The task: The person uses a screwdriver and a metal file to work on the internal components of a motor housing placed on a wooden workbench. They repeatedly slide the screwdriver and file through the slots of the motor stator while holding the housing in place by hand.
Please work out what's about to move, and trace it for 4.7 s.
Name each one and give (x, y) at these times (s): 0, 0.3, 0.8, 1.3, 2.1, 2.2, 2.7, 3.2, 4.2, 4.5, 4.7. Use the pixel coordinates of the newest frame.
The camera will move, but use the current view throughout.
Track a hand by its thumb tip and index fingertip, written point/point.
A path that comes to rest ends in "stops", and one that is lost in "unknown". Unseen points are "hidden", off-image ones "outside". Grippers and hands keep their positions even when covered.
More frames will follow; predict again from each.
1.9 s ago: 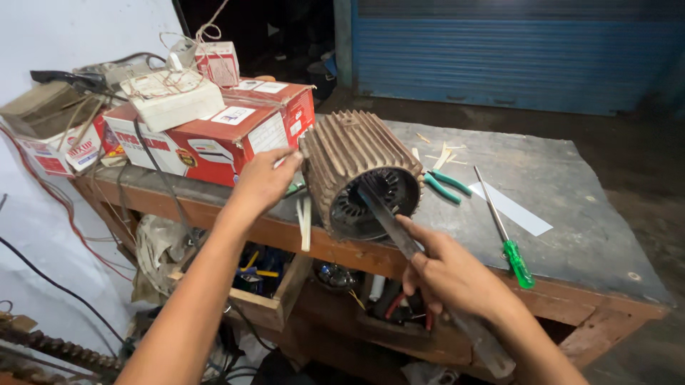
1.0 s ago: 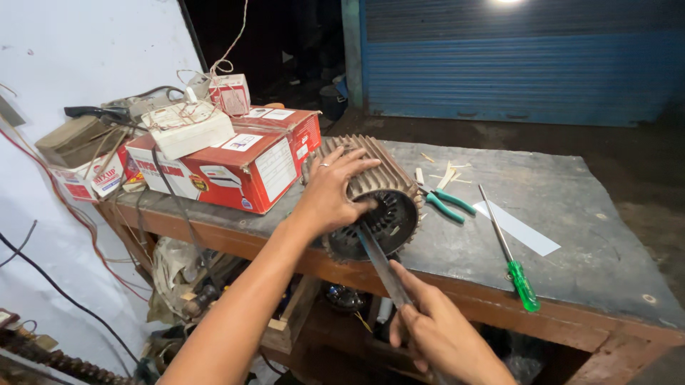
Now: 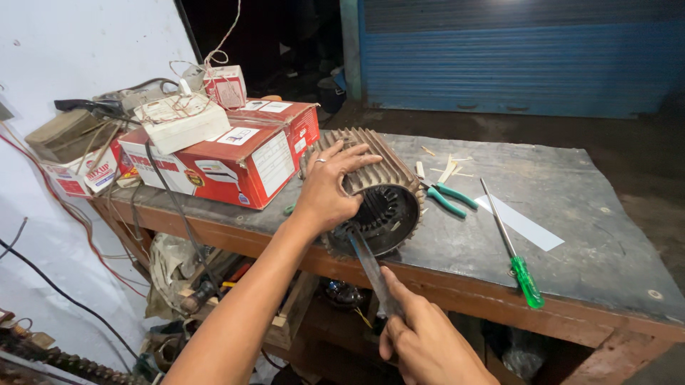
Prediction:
long flat metal file blade: (393, 310) (383, 303) (418, 295) (411, 269) (417, 267) (419, 267) (418, 256) (418, 277) (389, 308) (388, 270) (388, 273)
left hand: (363, 196)/(379, 158) (362, 196)/(379, 160) (366, 193)/(380, 157) (366, 193)/(378, 156) (352, 200)/(370, 161) (345, 204)/(364, 163) (356, 200)/(372, 163) (368, 196)/(379, 161) (372, 198)/(379, 162) (359, 199)/(381, 163) (362, 201)/(382, 168)
right hand: (393, 321)/(381, 264) (377, 294)/(366, 247) (401, 289)/(381, 242) (397, 261)/(379, 225) (391, 253)/(370, 219) (394, 252)/(375, 217) (392, 248)/(373, 217) (401, 260)/(378, 223) (384, 294)/(369, 249) (369, 240)/(353, 225) (367, 245)/(349, 240)

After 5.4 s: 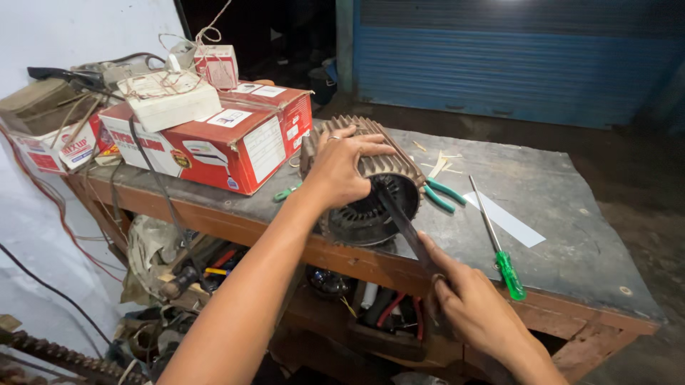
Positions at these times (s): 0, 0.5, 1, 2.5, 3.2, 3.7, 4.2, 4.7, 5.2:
finned metal motor housing: (363, 180) (375, 177) (409, 161) (402, 171) (405, 168) (403, 170) stops
long flat metal file blade: (433, 273) (444, 263) (459, 264) (476, 280) (472, 265) (461, 258) (452, 252) (458, 239) (439, 236)
left hand: (378, 184)/(392, 151) (389, 169)/(424, 151) (465, 205)/(479, 191) (383, 181)/(419, 144) (377, 178)/(412, 141) (384, 177)/(410, 143) (390, 175)/(411, 144) (379, 176)/(410, 143) (381, 177)/(408, 144)
right hand: (436, 281)/(421, 228) (441, 268)/(426, 214) (463, 276)/(451, 227) (480, 297)/(472, 239) (477, 297)/(462, 236) (472, 290)/(452, 235) (480, 277)/(452, 224) (471, 270)/(447, 225) (434, 254)/(430, 215)

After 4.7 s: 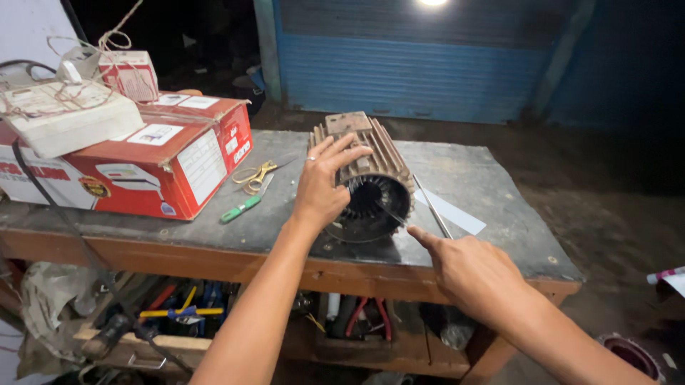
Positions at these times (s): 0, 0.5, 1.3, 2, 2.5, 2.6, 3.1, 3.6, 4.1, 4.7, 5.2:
long flat metal file blade: (426, 237) (404, 237) (439, 266) (436, 254) (436, 257) (435, 258) (434, 257) (416, 251) (390, 212) (397, 229) (417, 235)
right hand: (443, 266)/(413, 225) (402, 255)/(392, 217) (472, 301)/(451, 251) (467, 297)/(438, 238) (465, 307)/(441, 242) (465, 304)/(442, 242) (467, 309)/(440, 246) (428, 280)/(432, 265) (387, 232)/(389, 232) (406, 238)/(413, 238) (428, 257)/(430, 229)

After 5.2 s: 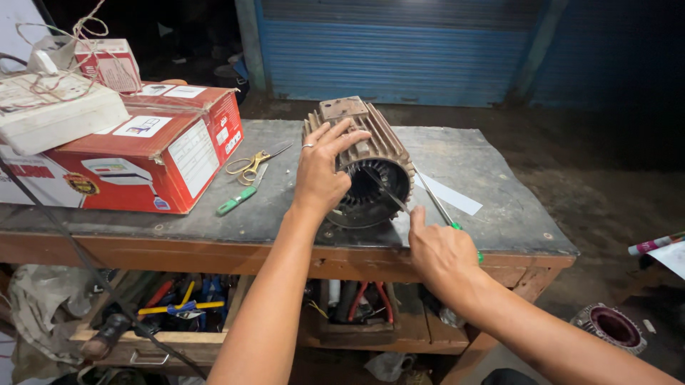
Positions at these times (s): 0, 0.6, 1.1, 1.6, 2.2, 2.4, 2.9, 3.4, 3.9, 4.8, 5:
long flat metal file blade: (413, 217) (410, 222) (410, 224) (398, 222) (383, 192) (389, 220) (394, 215) (397, 215) (386, 201) (385, 200) (384, 213)
right hand: (425, 238)/(425, 211) (422, 242)/(425, 233) (424, 246)/(426, 237) (407, 241)/(413, 232) (383, 217)/(384, 218) (387, 222)/(390, 227) (400, 228)/(404, 225) (405, 234)/(411, 227) (389, 223)/(391, 229) (383, 224)/(383, 226) (404, 232)/(413, 225)

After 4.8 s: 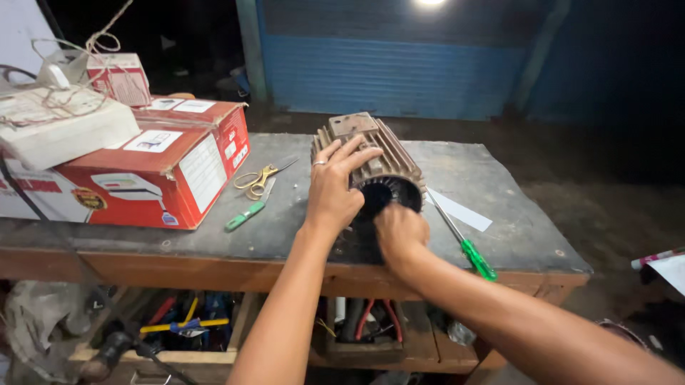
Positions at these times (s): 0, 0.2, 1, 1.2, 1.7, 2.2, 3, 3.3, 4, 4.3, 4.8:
finned metal motor housing: (368, 175) (366, 168) (371, 165) (367, 172) (366, 164) (370, 169) (369, 164) (362, 162) (370, 176) (368, 177) (366, 165)
long flat metal file blade: (394, 204) (394, 218) (392, 203) (390, 203) (394, 210) (399, 198) (385, 206) (392, 206) (408, 238) (431, 254) (443, 255)
right hand: (392, 229)/(391, 231) (413, 237)/(423, 231) (401, 226)/(410, 220) (387, 223)/(387, 225) (400, 228)/(402, 232) (398, 219)/(402, 224) (389, 233)/(387, 237) (403, 232)/(404, 235) (420, 262)/(424, 268) (452, 276)/(454, 277) (467, 283)/(464, 278)

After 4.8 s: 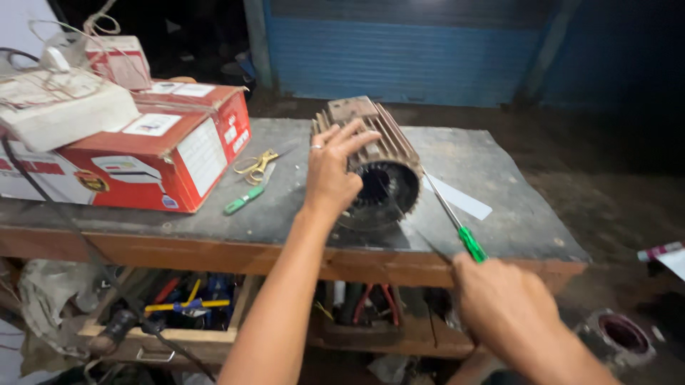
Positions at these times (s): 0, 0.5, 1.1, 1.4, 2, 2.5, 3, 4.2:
long flat metal file blade: (441, 253) (399, 211) (396, 194) (429, 235) (442, 260) (428, 243) (428, 244) (428, 251)
right hand: (464, 282)/(462, 277) (406, 233)/(410, 239) (401, 220)/(405, 226) (450, 267)/(452, 267) (487, 322)/(458, 253) (456, 297)/(433, 236) (454, 295)/(433, 235) (449, 299)/(434, 238)

